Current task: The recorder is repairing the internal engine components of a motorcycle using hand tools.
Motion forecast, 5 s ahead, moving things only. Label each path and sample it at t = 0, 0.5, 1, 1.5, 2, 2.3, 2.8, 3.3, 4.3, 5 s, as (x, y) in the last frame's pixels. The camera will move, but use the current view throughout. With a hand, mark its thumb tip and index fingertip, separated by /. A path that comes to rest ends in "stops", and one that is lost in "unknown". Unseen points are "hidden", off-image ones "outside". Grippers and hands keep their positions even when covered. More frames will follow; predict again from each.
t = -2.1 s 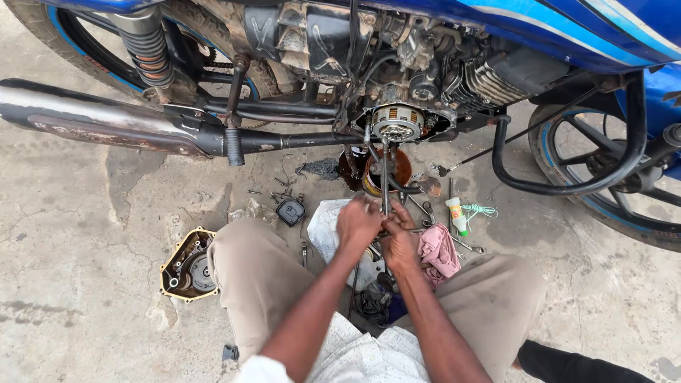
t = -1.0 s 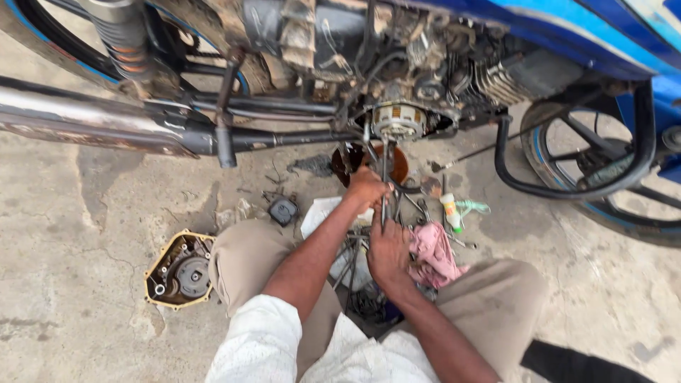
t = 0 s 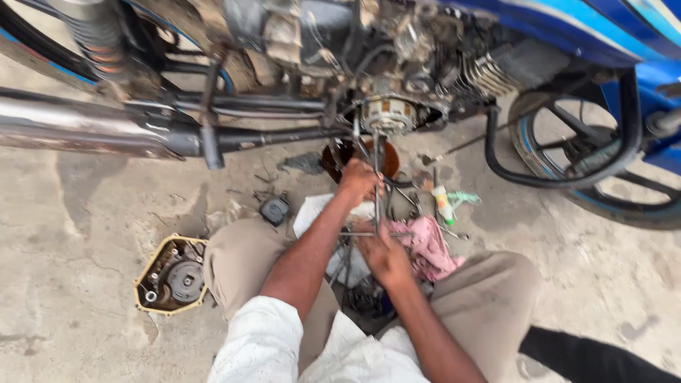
T-handle socket wrench: (378, 194) (387, 193) (387, 191) (383, 183) (388, 193) (393, 196) (399, 194) (403, 195) (401, 188) (402, 194)
clutch holder tool: (369, 176) (373, 195) (376, 193) (376, 177) (379, 191) (388, 206) (384, 208) (388, 210) (383, 191) (386, 208)
left hand: (381, 175)/(379, 180) (387, 172)/(387, 173) (391, 164)/(388, 166) (388, 193)/(394, 211) (396, 183)/(393, 188) (395, 181)/(401, 184) (401, 184)/(405, 188) (406, 184)/(409, 189) (398, 191)/(411, 206) (405, 188)/(407, 194)
right hand: (372, 239)/(387, 219) (389, 224)/(398, 209) (390, 217)/(390, 203) (372, 212)/(383, 187) (384, 246)/(404, 207) (390, 261)/(424, 238) (392, 227)/(409, 208) (397, 226)/(410, 209) (396, 220)/(404, 200) (392, 251)/(427, 220)

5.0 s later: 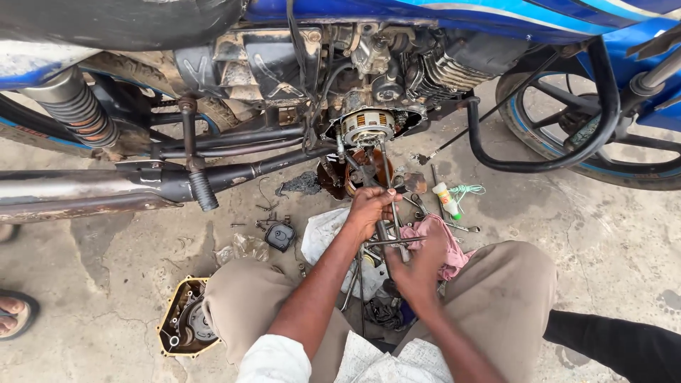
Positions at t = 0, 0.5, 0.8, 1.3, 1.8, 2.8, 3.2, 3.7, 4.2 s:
clutch holder tool: (378, 213) (377, 211) (376, 214) (375, 211) (377, 221) (378, 223) (378, 223) (379, 221) (385, 227)
right hand: (387, 255)/(415, 220) (393, 245)/(387, 232) (388, 269)/(393, 262) (398, 238)/(382, 237) (431, 195)/(429, 183) (384, 164)/(377, 164) (379, 160)/(381, 164) (370, 164)/(391, 155) (427, 259)/(425, 258)

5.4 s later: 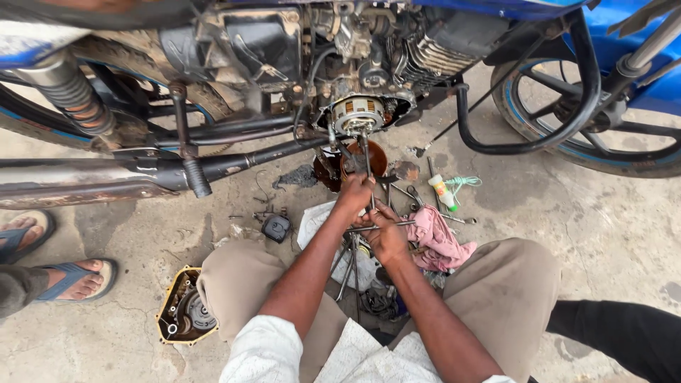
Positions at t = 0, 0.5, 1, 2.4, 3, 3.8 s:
T-handle socket wrench: (369, 181) (366, 170) (364, 168) (360, 164) (359, 162) (358, 172)
clutch holder tool: (360, 191) (358, 175) (356, 173) (353, 176) (351, 178) (349, 185)
left hand: (374, 177)/(375, 182) (372, 186)/(372, 196) (359, 188)/(367, 193) (369, 170)/(371, 171) (366, 169)/(367, 170) (366, 177)/(366, 175)
right hand: (373, 210)/(369, 201) (373, 197)/(369, 186) (360, 219)/(356, 177) (369, 213)/(363, 187) (364, 205)/(361, 196) (364, 210)/(361, 199)

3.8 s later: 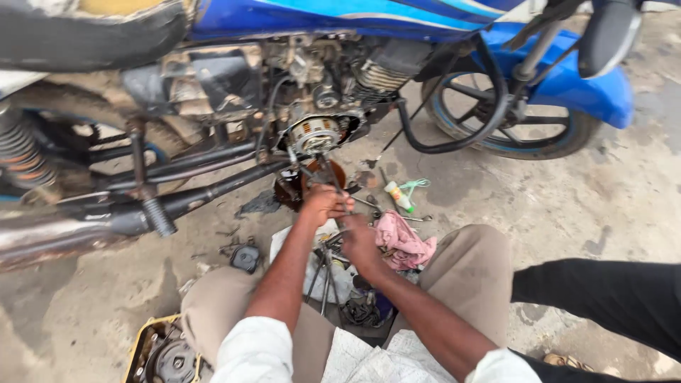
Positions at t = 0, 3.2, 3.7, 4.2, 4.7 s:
T-handle socket wrench: (338, 191) (355, 247) (389, 240) (359, 214) (349, 199)
right hand: (348, 228)/(344, 217) (605, 290)/(610, 266) outside unknown

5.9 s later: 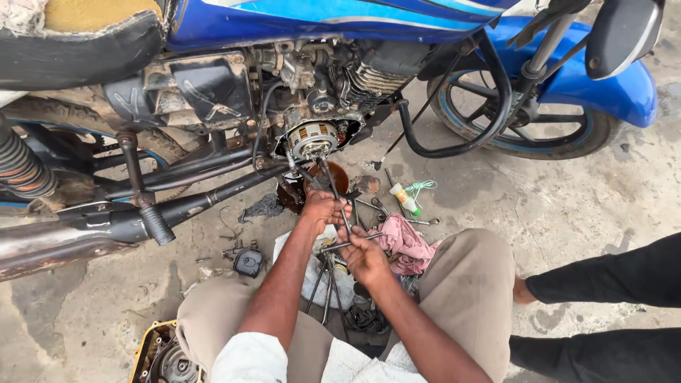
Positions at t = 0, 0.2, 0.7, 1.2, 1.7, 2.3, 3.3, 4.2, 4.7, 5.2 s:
right hand: (352, 236)/(352, 227) (348, 237)/(345, 227) (361, 252)/(373, 237) (349, 247)/(343, 229) (347, 243)/(356, 231) (368, 249)/(382, 230) (365, 250)/(371, 231) (362, 240)/(368, 226) (366, 252)/(378, 234) (348, 243)/(340, 219)

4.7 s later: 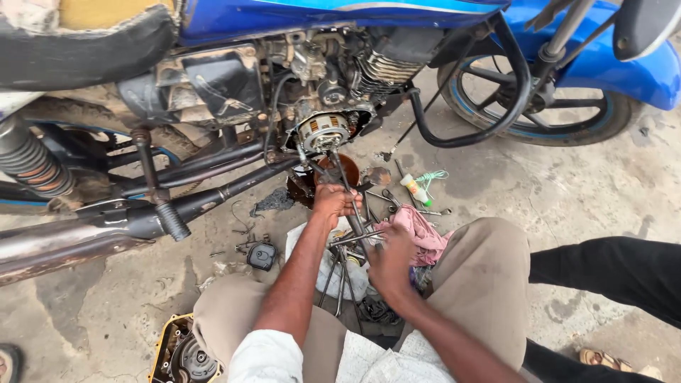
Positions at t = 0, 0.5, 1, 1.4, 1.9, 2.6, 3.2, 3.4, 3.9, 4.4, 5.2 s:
left hand: (355, 192)/(356, 193) (358, 193)/(358, 193) (359, 194)/(358, 195) (358, 195)/(360, 197) (355, 193)/(355, 194) (358, 192)/(360, 193) (353, 188)/(353, 189) (353, 186)/(354, 189) (351, 188)/(354, 191) (346, 177)/(349, 180) (347, 182)/(347, 185)
right hand: (379, 249)/(391, 232) (360, 241)/(352, 216) (369, 246)/(375, 238) (364, 243)/(364, 224) (363, 243)/(363, 224) (378, 245)/(388, 237) (364, 240)/(378, 220) (369, 244)/(378, 238) (355, 236)/(347, 228) (354, 216)/(352, 200) (352, 241)/(370, 208)

